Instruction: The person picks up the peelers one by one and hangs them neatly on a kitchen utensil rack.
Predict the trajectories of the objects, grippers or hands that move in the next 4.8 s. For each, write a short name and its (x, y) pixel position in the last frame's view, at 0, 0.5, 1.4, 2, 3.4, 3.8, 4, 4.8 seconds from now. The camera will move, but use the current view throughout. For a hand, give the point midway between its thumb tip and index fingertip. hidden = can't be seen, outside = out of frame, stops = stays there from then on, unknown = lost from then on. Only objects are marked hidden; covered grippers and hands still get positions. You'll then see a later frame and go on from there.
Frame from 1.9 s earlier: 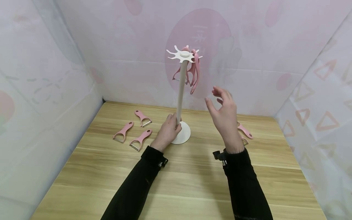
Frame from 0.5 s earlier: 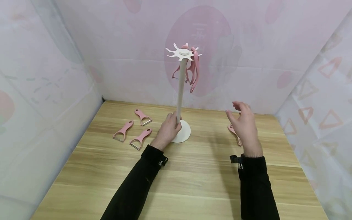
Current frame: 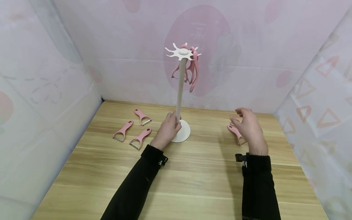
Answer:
pink peeler: (237, 134) (237, 134) (235, 132) (233, 131) (235, 107) (236, 101) (236, 99) (217, 94)
right hand: (228, 115) (229, 123) (230, 132) (229, 130) (232, 108) (234, 103) (233, 101) (219, 95)

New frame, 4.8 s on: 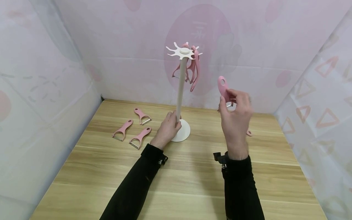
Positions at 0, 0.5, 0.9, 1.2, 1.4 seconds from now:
pink peeler: (224, 92) (213, 91) (205, 86) (201, 83) (200, 81)
right hand: (220, 95) (208, 94) (201, 90) (197, 86) (196, 83)

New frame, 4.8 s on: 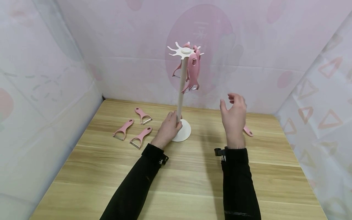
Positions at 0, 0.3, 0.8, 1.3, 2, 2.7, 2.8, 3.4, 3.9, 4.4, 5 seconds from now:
pink peeler: (247, 131) (247, 131) (247, 131) (247, 131) (247, 131) (238, 125) (237, 125) (228, 125) (226, 128) stops
right hand: (220, 97) (223, 101) (227, 107) (228, 114) (228, 121) (227, 124) (226, 123) (221, 122) (217, 128) (225, 119) (224, 128)

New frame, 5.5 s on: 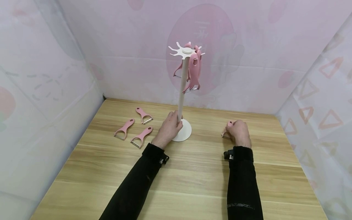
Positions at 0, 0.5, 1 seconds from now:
left hand: (177, 120) (179, 114) (177, 111)

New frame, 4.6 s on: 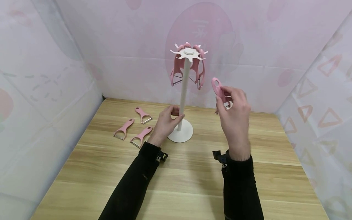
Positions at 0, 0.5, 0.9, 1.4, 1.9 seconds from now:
pink peeler: (219, 94) (217, 85) (214, 77) (211, 72) (208, 72)
right hand: (214, 93) (211, 87) (210, 80) (207, 73) (203, 73)

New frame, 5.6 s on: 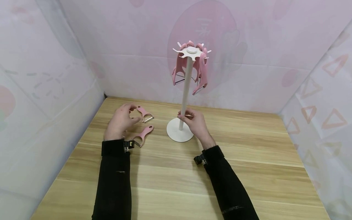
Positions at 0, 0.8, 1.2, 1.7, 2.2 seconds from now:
pink peeler: hidden (126, 125) (128, 121) (131, 109) (132, 99)
left hand: (134, 113) (125, 124) (127, 119) (126, 109) (128, 100)

